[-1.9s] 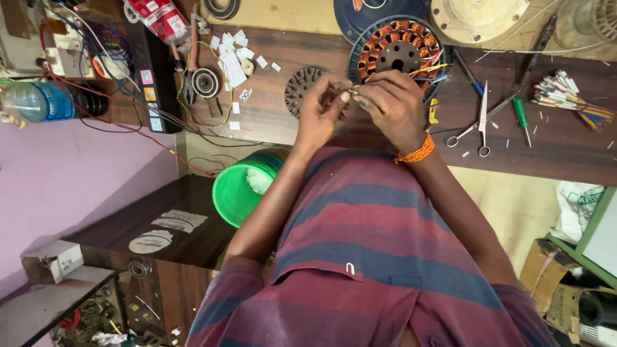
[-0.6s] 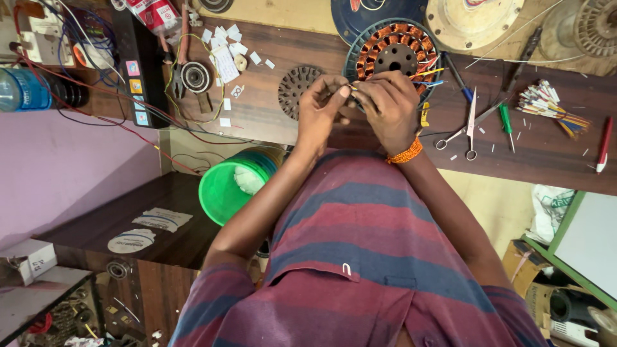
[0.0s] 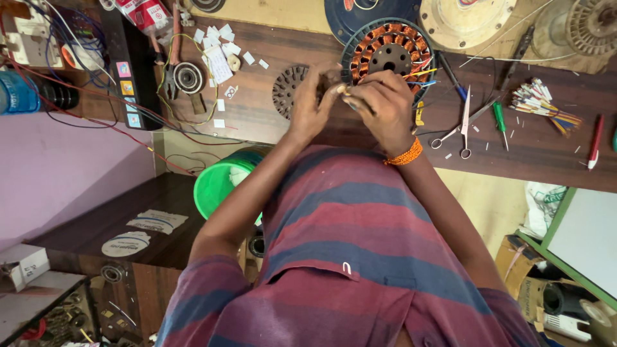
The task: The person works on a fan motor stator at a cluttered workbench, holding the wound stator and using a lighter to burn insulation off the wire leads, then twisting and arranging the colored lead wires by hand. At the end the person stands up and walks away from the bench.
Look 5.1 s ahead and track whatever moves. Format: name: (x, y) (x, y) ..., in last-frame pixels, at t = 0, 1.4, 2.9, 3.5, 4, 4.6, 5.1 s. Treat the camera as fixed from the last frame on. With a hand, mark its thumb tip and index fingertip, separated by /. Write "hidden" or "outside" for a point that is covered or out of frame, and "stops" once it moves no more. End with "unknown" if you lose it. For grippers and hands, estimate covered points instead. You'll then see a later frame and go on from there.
copper-wound fan stator with colored leads in blue housing: (389, 62) (389, 62) (389, 62) (389, 62) (388, 59) (370, 56) (361, 53)
small slim dark lighter: (358, 101) (358, 98) (351, 81) (479, 147) hidden hidden hidden
left hand: (339, 85)/(336, 71) (339, 89)/(331, 90) (322, 138)/(322, 134) (301, 93)/(302, 89) (358, 79)/(354, 61) (338, 40)/(335, 21) (339, 24)/(341, 0)
right hand: (346, 98)/(353, 89) (350, 93)/(351, 84) (335, 78)/(337, 63) (478, 130)/(472, 120) (508, 124)/(503, 124) (499, 101)/(494, 94) (495, 91)/(491, 84)

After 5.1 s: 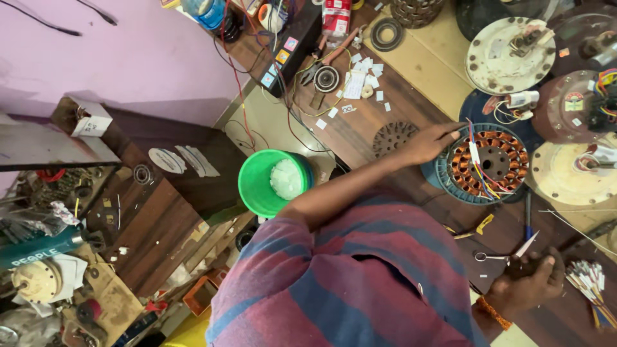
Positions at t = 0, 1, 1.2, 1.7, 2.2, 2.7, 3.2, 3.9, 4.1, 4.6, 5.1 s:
copper-wound fan stator with colored leads in blue housing: (487, 162) (492, 157) (492, 158) (493, 161) (475, 166) (471, 163) (476, 161) (488, 162) (495, 163) (515, 178) (525, 199)
small slim dark lighter: hidden hidden hidden hidden hidden (489, 290) (498, 283) (518, 255) hidden hidden hidden
left hand: (470, 130)/(480, 116) (468, 125)/(477, 111) (463, 123)/(473, 113) (462, 121)/(472, 112) (440, 122)/(447, 115) (432, 119)/(438, 111) (431, 120)/(437, 110) (442, 118)/(450, 113) (453, 120)/(457, 119) (450, 154)/(453, 148) (458, 175)/(453, 174)
right hand: (554, 257)/(553, 250) (555, 253)/(555, 246) (544, 250)/(547, 243) (545, 260)/(547, 252) (510, 280)/(510, 272) (496, 280)/(496, 270) (502, 273)/(502, 264) (521, 246)/(520, 239) (533, 247)/(532, 241) (549, 238)/(547, 231) (554, 217)/(549, 209)

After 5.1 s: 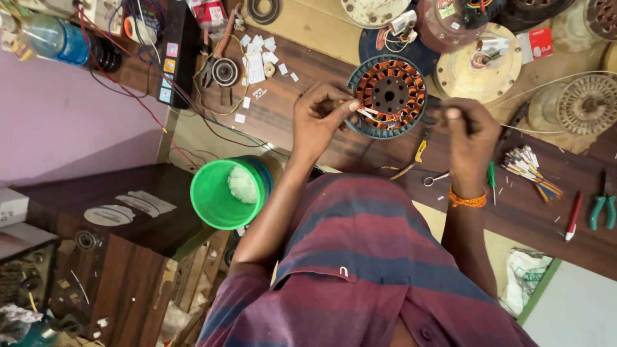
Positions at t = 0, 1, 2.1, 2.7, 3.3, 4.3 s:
copper-wound fan stator with colored leads in blue housing: (388, 95) (386, 86) (390, 86) (396, 89) (403, 94) (403, 85)
small slim dark lighter: hidden (401, 127) (394, 139) (434, 119) (429, 123) (419, 114)
left hand: (355, 103)/(350, 104) (353, 84)/(356, 77) (349, 88)/(347, 81) (368, 95)/(370, 84) (392, 105)/(393, 96) (401, 111)/(406, 103)
right hand: (451, 107)/(445, 103) (381, 121)/(383, 112) (374, 127)/(384, 121) (422, 113)/(434, 94) (413, 121)/(415, 110) (411, 112)/(415, 103)

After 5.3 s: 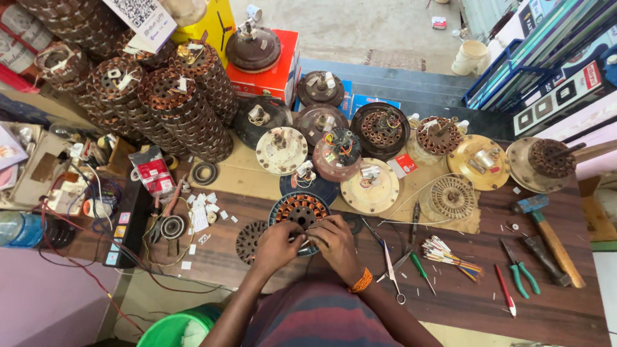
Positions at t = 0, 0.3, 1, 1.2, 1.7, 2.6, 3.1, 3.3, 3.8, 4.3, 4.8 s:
small slim dark lighter: (319, 241) (318, 240) (323, 246) (323, 248) (324, 248) (329, 248) (329, 248) (329, 247) (329, 246) (333, 248) (326, 249)
left hand: (304, 237)/(301, 232) (302, 236)/(301, 230) (292, 254)/(289, 246) (301, 252)/(297, 246) (303, 250)/(303, 244) (305, 248)/(306, 238) (303, 247)/(301, 241) (306, 246)/(304, 243) (307, 247)/(302, 237) (302, 243)/(301, 236) (306, 258)/(300, 247)
right hand: (310, 238)/(309, 231) (308, 237)/(310, 233) (310, 245)/(314, 241) (310, 245)/(313, 241) (312, 246)/(313, 241) (318, 245)/(314, 238) (317, 243)/(314, 239) (318, 244)/(314, 238) (317, 244)/(315, 236) (319, 247)/(319, 240) (315, 248)/(314, 241)

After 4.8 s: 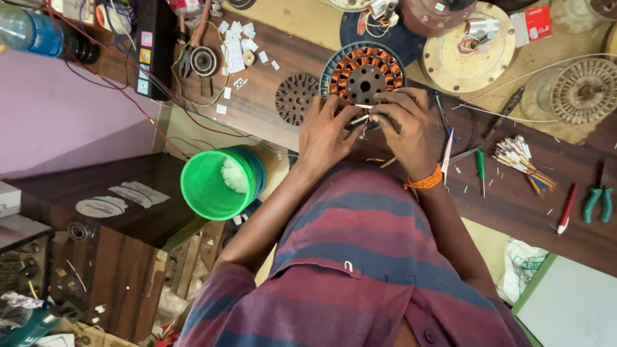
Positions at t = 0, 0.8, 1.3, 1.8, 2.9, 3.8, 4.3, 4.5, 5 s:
small slim dark lighter: (389, 121) (376, 118) (378, 119) (378, 122) (373, 118) (376, 114) (379, 114) (377, 115) (382, 118)
left hand: (361, 128)/(358, 113) (339, 116)/(337, 108) (349, 116)/(351, 101) (356, 112)/(354, 105) (344, 124)/(343, 116) (357, 114)/(352, 107) (357, 110)/(352, 105) (357, 116)/(351, 108) (358, 114)/(360, 106)
right hand: (375, 117)/(376, 110) (366, 114)/(368, 107) (367, 116)/(369, 109) (367, 113)/(368, 105) (363, 112)/(367, 106) (368, 109)/(370, 101) stops

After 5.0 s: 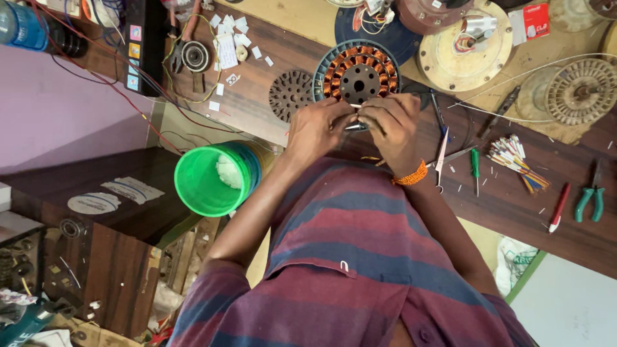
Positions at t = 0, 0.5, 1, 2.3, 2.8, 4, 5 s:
left hand: (350, 118)/(352, 110) (354, 117)/(352, 106) (336, 118)/(335, 108) (343, 129)/(347, 112) (342, 128)/(342, 118) (344, 129)/(344, 116) (341, 128)/(345, 130)
right hand: (361, 116)/(366, 109) (369, 118)/(374, 111) (361, 116)/(362, 107) (355, 124)/(356, 119) (354, 123)/(354, 116) (354, 123)/(354, 119) (356, 127)/(358, 122)

